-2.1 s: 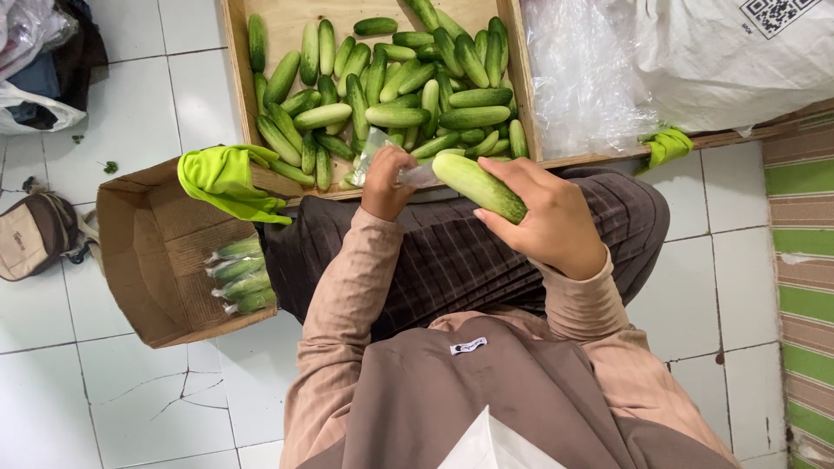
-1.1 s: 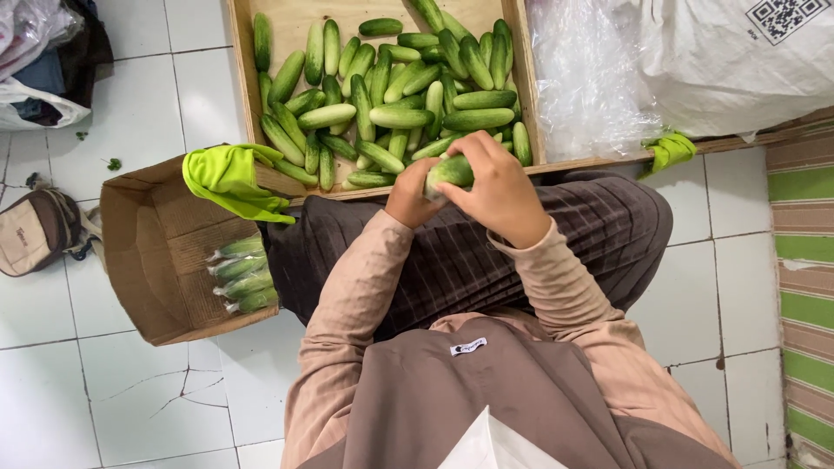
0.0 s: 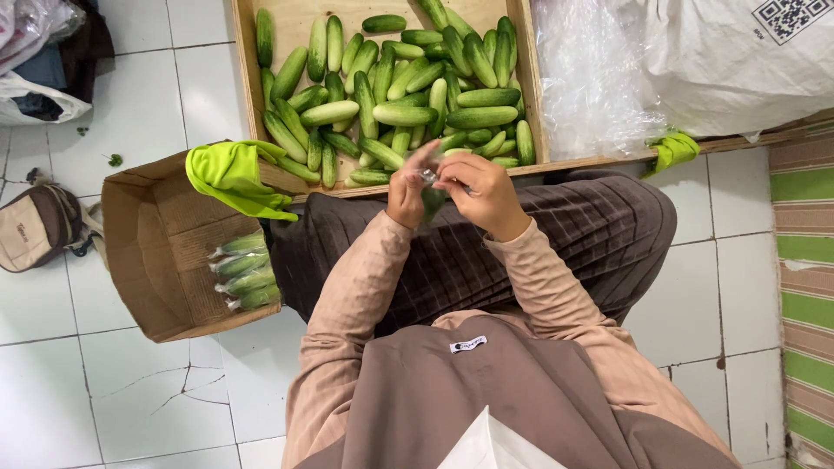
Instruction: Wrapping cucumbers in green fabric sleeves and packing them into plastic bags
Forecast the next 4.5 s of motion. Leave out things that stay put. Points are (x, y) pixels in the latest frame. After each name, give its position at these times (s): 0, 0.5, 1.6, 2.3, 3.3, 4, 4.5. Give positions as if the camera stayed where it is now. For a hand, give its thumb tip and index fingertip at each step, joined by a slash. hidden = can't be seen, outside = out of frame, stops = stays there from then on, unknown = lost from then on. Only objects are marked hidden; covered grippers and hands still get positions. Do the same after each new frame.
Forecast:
green cucumber with pale end: (433, 198) (441, 208) (435, 209) (432, 220) (423, 223) (419, 217) hidden
small clear plastic bag: (431, 193) (441, 198) (434, 198) (436, 205) (431, 210) (435, 189) (454, 184)
left hand: (411, 174)/(440, 140) (471, 200)/(459, 154) (440, 166)/(444, 192) (464, 194)/(453, 209) (464, 194)/(449, 216) (449, 171)/(444, 194) (448, 170)/(452, 196)
right hand: (431, 178)/(440, 184) (450, 163)/(456, 171) (463, 144)/(459, 132) (447, 172)/(451, 165) (440, 177)/(443, 173) (499, 127)/(500, 123) (460, 157)/(460, 156)

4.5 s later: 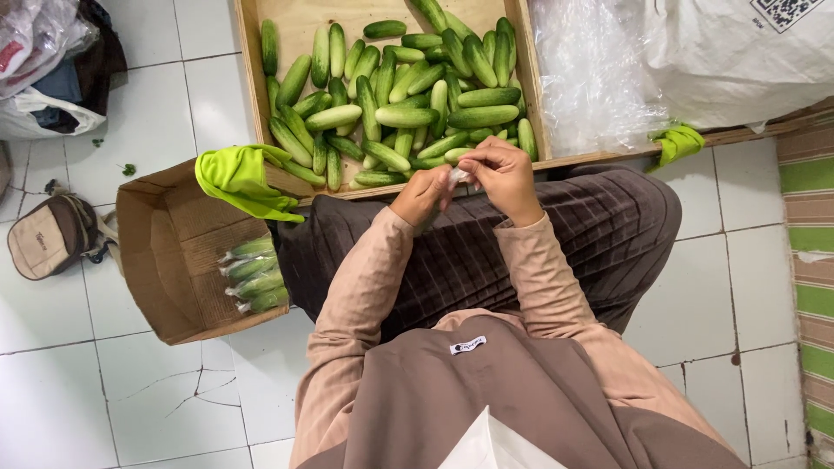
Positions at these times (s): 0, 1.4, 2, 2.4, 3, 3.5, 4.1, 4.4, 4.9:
green cucumber with pale end: hidden (461, 204) (512, 210) (503, 190) (480, 154) (461, 142) (476, 159) (476, 165) (479, 168)
small clear plastic bag: (453, 185) (461, 204) (518, 211) (513, 193) (480, 154) (461, 144) (475, 158) (474, 168) (477, 171)
left hand: (448, 171)/(452, 197) (475, 183)/(468, 183) (472, 166)/(471, 166) (456, 152)/(457, 152) (465, 158)/(457, 160) (467, 163)/(464, 165) (468, 170)/(466, 171) (476, 182)/(474, 177) (478, 178)/(478, 177)
right hand: (459, 158)/(459, 157) (468, 169)/(462, 172) (466, 172)/(459, 177) (463, 175)/(457, 162) (455, 167)/(459, 176) (462, 169)/(459, 174) (473, 175)/(472, 176) (478, 179)/(476, 183) (481, 179)/(478, 186)

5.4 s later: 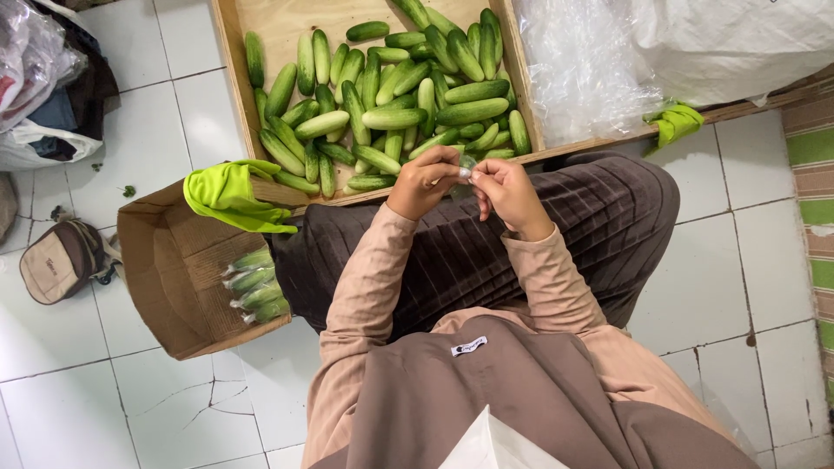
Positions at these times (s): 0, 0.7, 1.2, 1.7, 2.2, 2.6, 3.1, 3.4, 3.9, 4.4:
green cucumber with pale end: (467, 164) (455, 192) (453, 195) (452, 197) (454, 196) (451, 193) (443, 196) (450, 197) (453, 197) (459, 210)
small clear plastic bag: (465, 167) (455, 187) (453, 190) (452, 192) (454, 190) (451, 189) (444, 193) (450, 193) (453, 194) (459, 208)
left hand: (467, 173)/(464, 173) (458, 177)/(455, 174) (459, 180)/(456, 178) (457, 185)/(454, 182) (458, 179)/(456, 178) (455, 177)/(454, 178) (457, 183)/(454, 181) (452, 181)/(453, 182) (456, 184)/(455, 182) (461, 192)/(456, 190)
right hand: (471, 175)/(468, 182) (455, 176)/(453, 159) (450, 180)/(453, 171) (448, 185)/(453, 175) (451, 177)/(458, 172) (450, 175)/(457, 170) (451, 178)/(457, 176) (449, 180)/(455, 180) (453, 182)/(460, 182) (457, 185)/(461, 187)

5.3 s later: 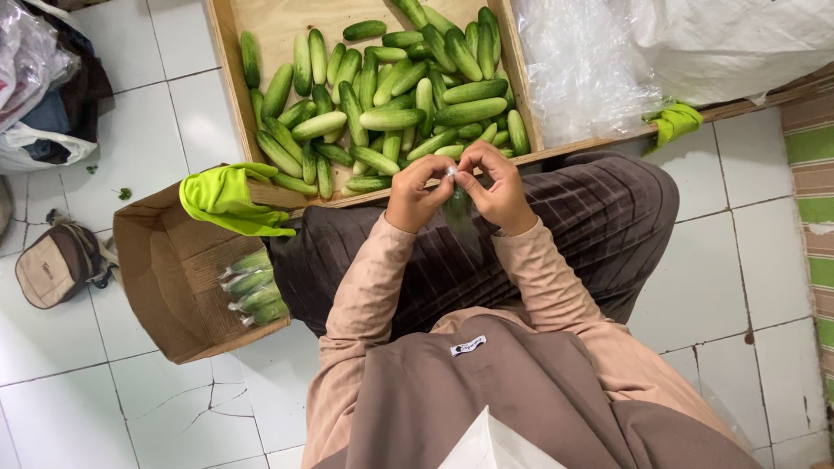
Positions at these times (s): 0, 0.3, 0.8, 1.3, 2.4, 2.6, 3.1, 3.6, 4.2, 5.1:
green cucumber with pale end: (457, 208) (453, 206) (453, 205) (478, 207) (447, 215) (451, 210) (462, 199) (460, 202) (382, 211) (239, 255)
small clear plastic bag: (457, 208) (453, 206) (453, 205) (478, 207) (445, 219) (449, 214) (462, 199) (461, 198) (381, 206) (237, 256)
left hand: (453, 172)/(455, 170) (449, 166)/(454, 160) (454, 170)/(455, 162) (466, 175)/(467, 163) (458, 180)/(457, 172) (462, 181)/(463, 173) (466, 183)/(463, 176) (469, 183)/(469, 171) (363, 198)/(356, 188) (296, 267)/(281, 267)
right hand: (454, 167)/(457, 170) (452, 166)/(456, 169) (451, 175)/(452, 166) (471, 167)/(471, 168) (457, 179)/(458, 178) (459, 175)/(461, 181) (469, 163)/(470, 175) (469, 166)/(471, 172) (370, 229)/(376, 197) (257, 253)/(252, 239)

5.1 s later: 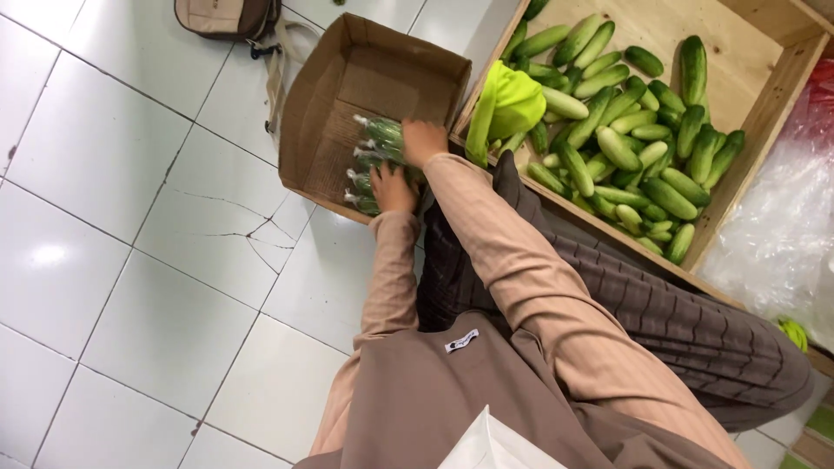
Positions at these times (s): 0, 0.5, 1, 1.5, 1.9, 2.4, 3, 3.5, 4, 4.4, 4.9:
lime green cloth: (508, 104) (508, 104) (508, 104) (491, 109) (630, 211) (602, 237) (612, 241) (634, 235) (632, 242) (627, 238) (605, 246)
pale green cucumber: (616, 149) (616, 149) (616, 149) (616, 149) (616, 149) (616, 149) (623, 154) (652, 207) (655, 216) (658, 222) (661, 230)
left hand: (416, 184)/(403, 172) (416, 182)/(403, 169) (407, 174)/(396, 164) (424, 159)/(422, 151) (549, 163)/(550, 151) (588, 158)/(615, 134) (635, 150)/(622, 133) (640, 177)/(650, 200) (657, 203)/(660, 238) (645, 214)/(640, 229) (652, 207)/(641, 231)
right hand: (404, 146)/(408, 131) (411, 143)/(408, 132) (423, 117)/(399, 107) (507, 108)/(516, 100) (666, 191)/(662, 207) (621, 224)/(622, 228) (659, 228)/(639, 232) (652, 235)/(668, 215) (654, 230)/(669, 228) (689, 232)/(664, 229) (653, 229)/(674, 223)

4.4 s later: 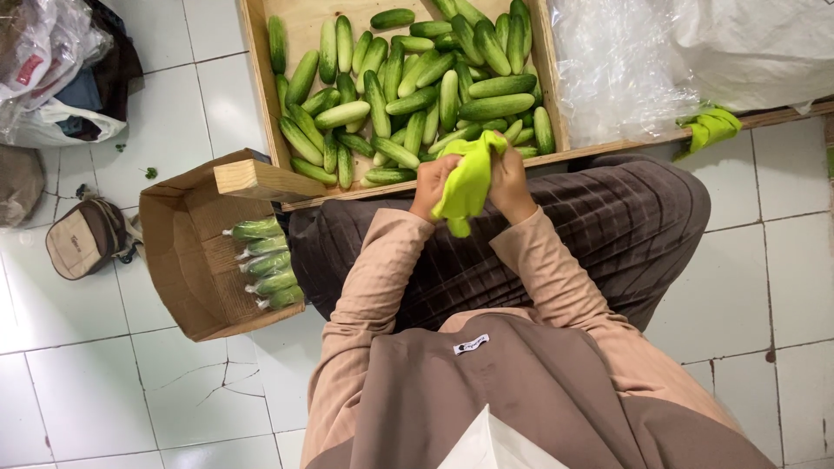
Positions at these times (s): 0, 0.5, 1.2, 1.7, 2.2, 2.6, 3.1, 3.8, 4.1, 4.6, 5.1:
lime green cloth: (467, 180) (454, 200) (453, 187) (466, 172) (473, 175) (495, 158) (458, 173) (448, 205) (452, 201) (447, 194) (442, 197)
pale green cucumber: (465, 156) (474, 159) (475, 140) (484, 124) (505, 149) (497, 142) (490, 136) (458, 158) (436, 146) (425, 149) (412, 149)
left hand: (451, 157)/(468, 166) (457, 145)/(469, 167) (474, 150)/(482, 150) (392, 180)/(402, 180) (387, 228)/(393, 226) (444, 180)/(445, 180) (462, 157)/(459, 159) (453, 140)/(476, 134) (413, 124)/(433, 114) (386, 131)/(412, 117) (369, 125)/(400, 115)
right hand: (493, 144)/(475, 156) (460, 168)/(472, 149) (453, 167)/(477, 134) (496, 133)/(488, 127) (516, 163)/(493, 141) (545, 135)/(514, 134) (489, 154)/(474, 150) (458, 170)/(450, 173) (444, 181)/(437, 175) (452, 171)/(449, 151) (441, 186)/(442, 149)

